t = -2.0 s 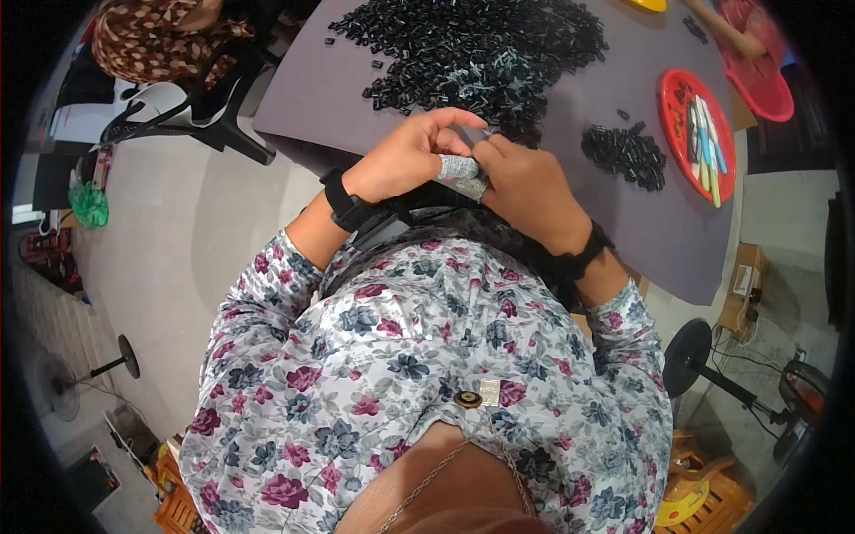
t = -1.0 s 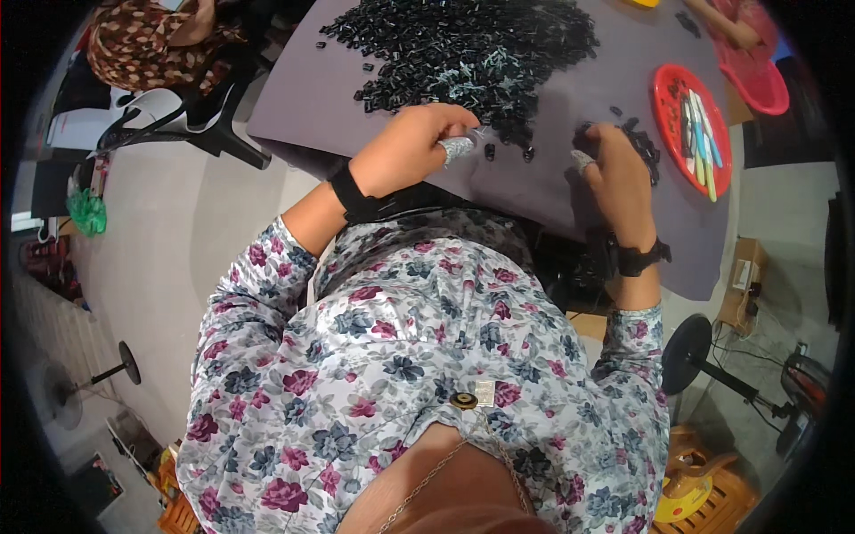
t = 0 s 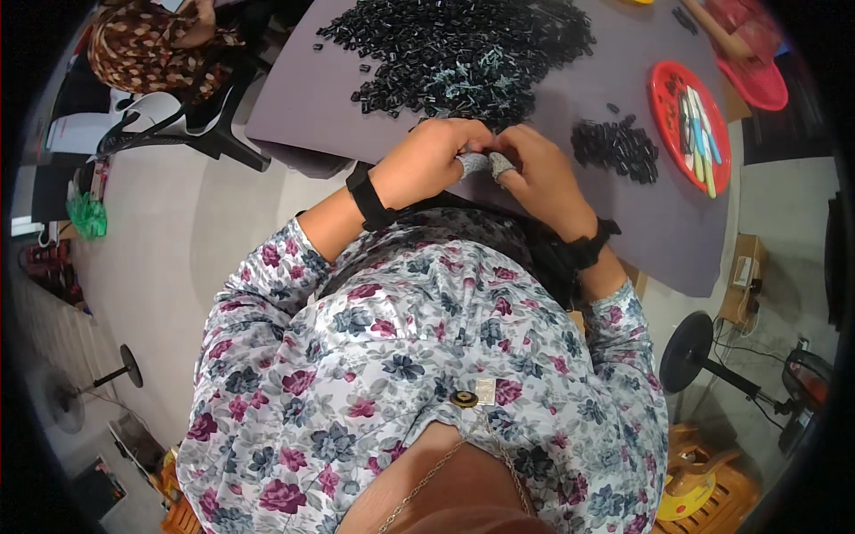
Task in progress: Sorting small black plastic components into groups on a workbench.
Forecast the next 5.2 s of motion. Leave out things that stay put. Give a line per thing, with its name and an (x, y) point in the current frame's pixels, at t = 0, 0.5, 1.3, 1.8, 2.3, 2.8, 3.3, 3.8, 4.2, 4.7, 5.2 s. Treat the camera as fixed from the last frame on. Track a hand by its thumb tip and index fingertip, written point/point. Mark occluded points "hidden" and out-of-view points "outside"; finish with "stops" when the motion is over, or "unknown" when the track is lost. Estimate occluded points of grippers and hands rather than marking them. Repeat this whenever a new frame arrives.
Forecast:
left hand: (452, 157)/(488, 143) (424, 123)/(446, 106) (415, 133)/(440, 117) (412, 118)/(433, 105) (416, 118)/(434, 106) (399, 116)/(417, 102) (407, 116)/(424, 105) (434, 121)/(438, 115) (419, 118)/(438, 105) (426, 125)/(446, 112) (434, 127)/(459, 116)
right hand: (501, 169)/(499, 148) (521, 126)/(507, 113) (503, 144)/(497, 136) (516, 147)/(505, 127) (520, 141)/(504, 131) (517, 137)/(508, 135) (504, 138)/(503, 127) (506, 139)/(500, 129) (492, 135)/(484, 123) (493, 141)/(489, 131) (497, 144)/(491, 132)

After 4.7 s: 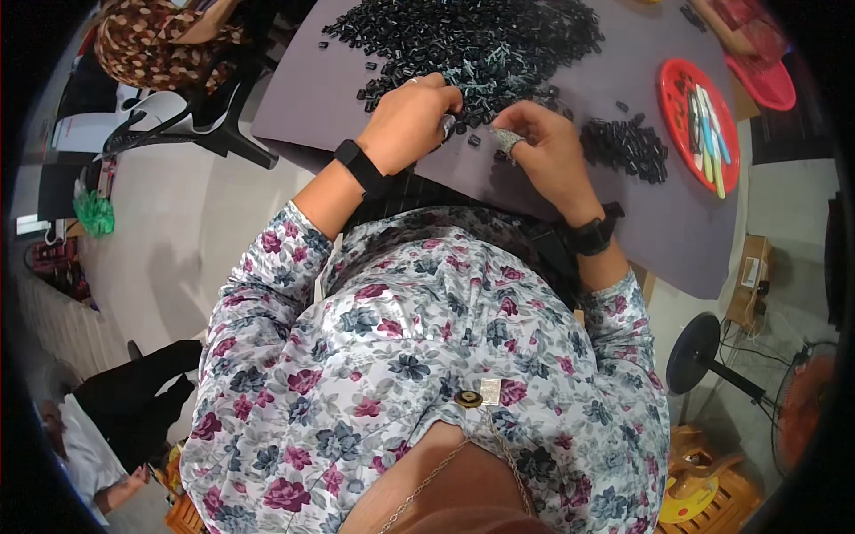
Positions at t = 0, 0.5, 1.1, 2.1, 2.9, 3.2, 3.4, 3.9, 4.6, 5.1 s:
left hand: (434, 120)/(454, 107) (442, 122)/(466, 111) (433, 129)/(445, 116) (437, 121)/(462, 103) (450, 120)/(478, 109) (436, 99)/(457, 90) (439, 102)/(460, 94) (425, 109)/(445, 102) (448, 103)/(472, 93) (432, 99)/(449, 90)
right hand: (501, 136)/(497, 126) (505, 139)/(499, 127) (502, 139)/(496, 128) (524, 133)/(506, 116) (527, 151)/(517, 131) (528, 158)/(518, 140) (532, 163)/(519, 142) (523, 160)/(515, 143) (520, 156)/(512, 138) (519, 154)/(511, 137)

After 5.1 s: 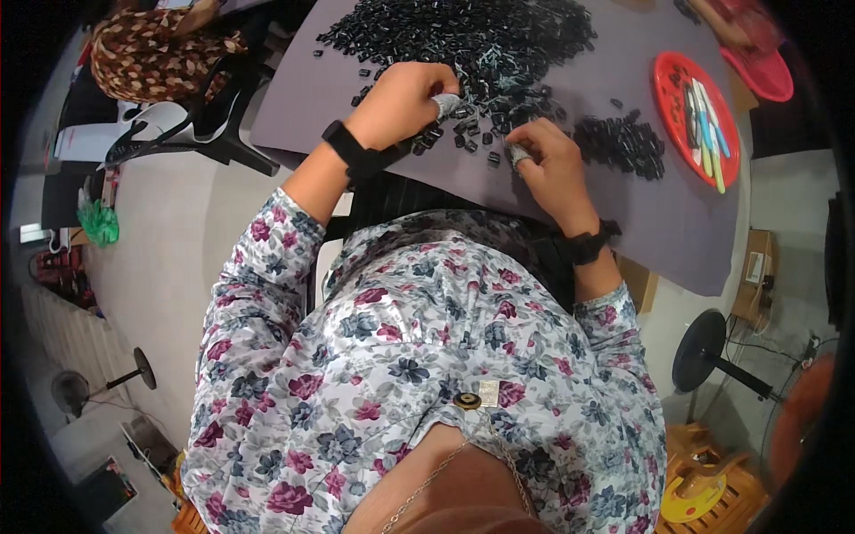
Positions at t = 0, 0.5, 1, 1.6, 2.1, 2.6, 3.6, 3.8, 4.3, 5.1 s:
small black plastic component: hidden hidden (473, 106) (472, 115) (479, 125) (480, 122) (470, 122) (471, 125) (479, 130) (478, 142)
left hand: (437, 103)/(452, 94) (461, 113)/(486, 102) (455, 107)/(465, 104) (455, 116)/(466, 113) (468, 125)/(477, 124) (456, 128)/(476, 123) (449, 120)/(468, 116) (453, 122)/(470, 116) (468, 135)/(476, 128) (460, 148)/(478, 143)
right hand: (522, 155)/(514, 138) (524, 154)/(516, 136) (521, 155)/(515, 138) (521, 155)/(515, 138) (503, 145)/(498, 130) (492, 139)/(487, 120) (502, 130)/(495, 117) (491, 133)/(484, 121) (493, 138)/(486, 117) (489, 148)/(482, 127)

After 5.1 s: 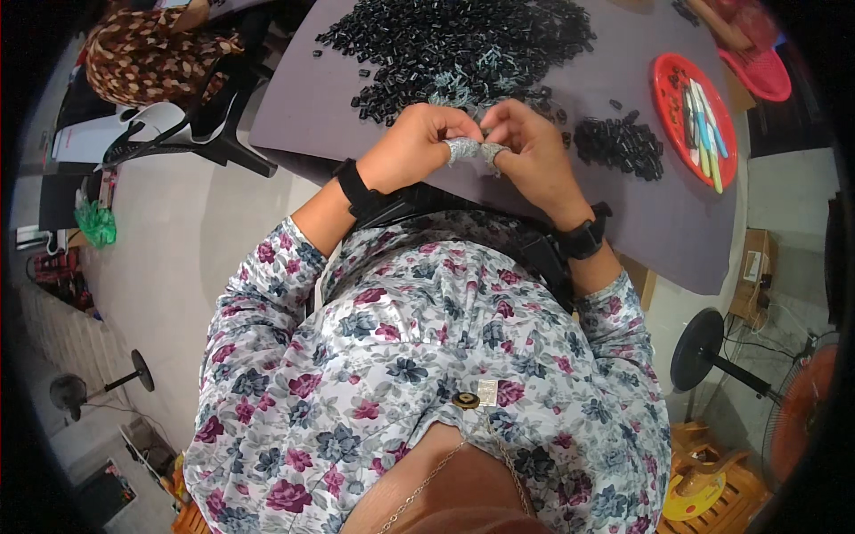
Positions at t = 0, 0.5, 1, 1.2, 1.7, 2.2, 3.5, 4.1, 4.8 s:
small black plastic component: (481, 144) (475, 151) (579, 106) hidden hidden hidden hidden hidden hidden
small black plastic component: hidden hidden hidden (558, 113) (558, 113) (553, 126) (502, 135) (492, 137) (480, 160)
left hand: (463, 150)/(481, 146) (453, 158)/(475, 152) (463, 159)/(483, 153) (482, 166)/(489, 163) (481, 166)/(486, 164) (476, 164)/(485, 160) (463, 144)/(480, 137) (469, 140)/(479, 133) (467, 161)/(482, 142)
right hand: (492, 150)/(485, 129) (493, 159)/(482, 142) (584, 120)/(578, 98) (581, 128)/(571, 104) (580, 145)/(575, 128) (568, 141)/(561, 121) (511, 142)/(505, 133) (502, 142)/(499, 135) (481, 179)/(474, 160)

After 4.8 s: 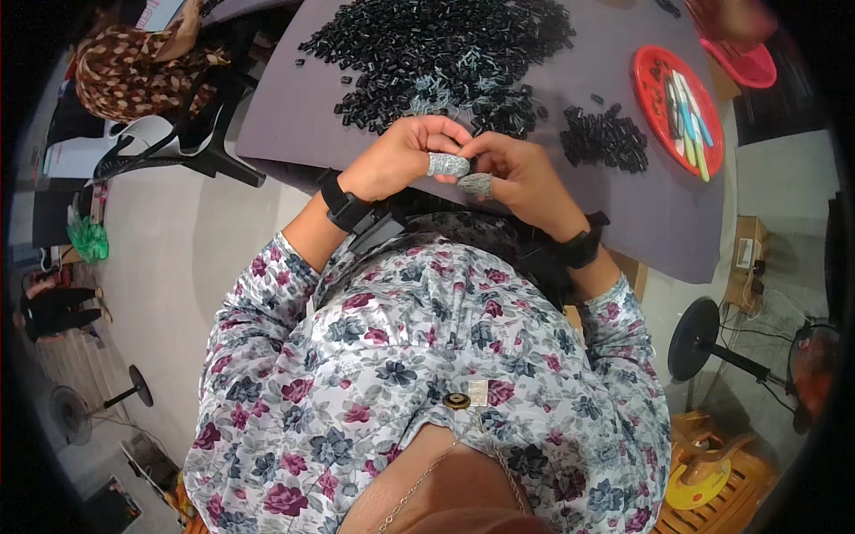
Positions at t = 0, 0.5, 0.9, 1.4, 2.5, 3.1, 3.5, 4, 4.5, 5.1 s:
small black plastic component: (469, 162) (474, 168) (472, 181) hidden hidden hidden hidden hidden hidden hidden
left hand: (456, 163)/(470, 144) (456, 167)/(476, 146) (464, 182)/(484, 153) (485, 191)/(506, 164) (438, 144)/(456, 132) (433, 144)/(457, 130) (437, 131)/(457, 119) (419, 128)/(445, 108) (426, 131)/(458, 120) (461, 128)/(476, 124)
right hand: (471, 181)/(463, 162) (481, 180)/(477, 160) (477, 195)/(479, 176) (487, 208)/(495, 190) (569, 122)/(562, 108) (541, 103)/(540, 93) (547, 106)/(545, 93) (523, 152)/(501, 126) (535, 167)/(522, 149) (531, 169)/(526, 155)

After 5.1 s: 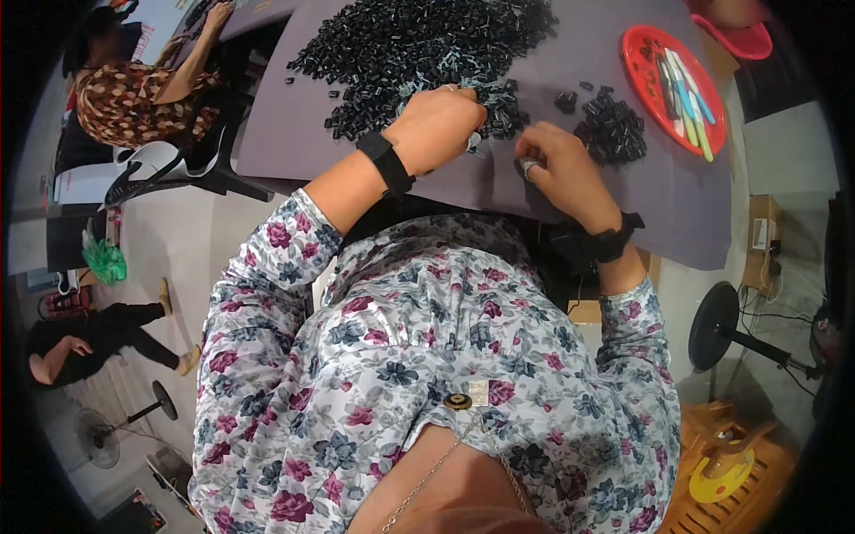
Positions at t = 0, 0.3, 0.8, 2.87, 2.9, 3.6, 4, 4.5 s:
small black plastic component: hidden hidden hidden (484, 125) (484, 125) (482, 144) (473, 165) hidden
left hand: (458, 130)/(473, 125) (464, 130)/(478, 123) (464, 133)/(481, 120) (471, 122)/(486, 126) (471, 123)/(486, 128) (461, 156)/(481, 153) (449, 172)/(470, 172) (452, 162)/(469, 166)
right hand: (532, 165)/(526, 151) (531, 164)/(525, 150) (528, 159)/(522, 146) (495, 133)/(494, 122) (495, 134)/(494, 123) (494, 157)/(485, 142) (493, 177)/(475, 158) (538, 115)/(527, 102)

